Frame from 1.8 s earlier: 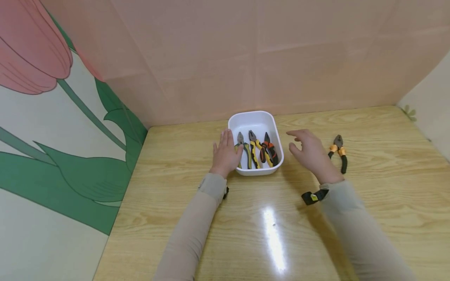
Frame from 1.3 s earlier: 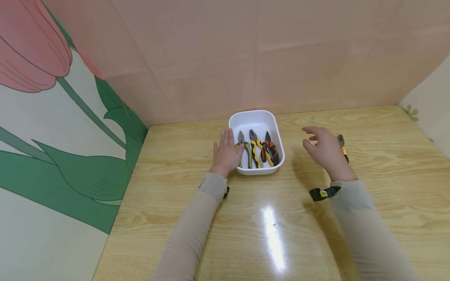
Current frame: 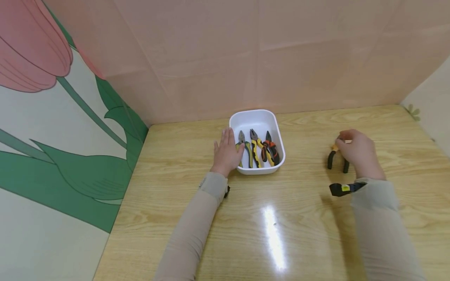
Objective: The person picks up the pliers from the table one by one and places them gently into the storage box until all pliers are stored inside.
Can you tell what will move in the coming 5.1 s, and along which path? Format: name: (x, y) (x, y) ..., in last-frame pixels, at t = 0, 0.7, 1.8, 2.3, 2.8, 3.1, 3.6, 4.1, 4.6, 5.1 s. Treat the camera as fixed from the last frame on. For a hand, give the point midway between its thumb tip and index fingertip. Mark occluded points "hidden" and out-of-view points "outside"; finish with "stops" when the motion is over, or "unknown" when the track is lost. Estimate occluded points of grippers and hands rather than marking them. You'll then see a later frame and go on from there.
right hand: (349, 136) (356, 146) (356, 156) (355, 158) (356, 158) (354, 159) (349, 156) (349, 151) (349, 151) (345, 149)

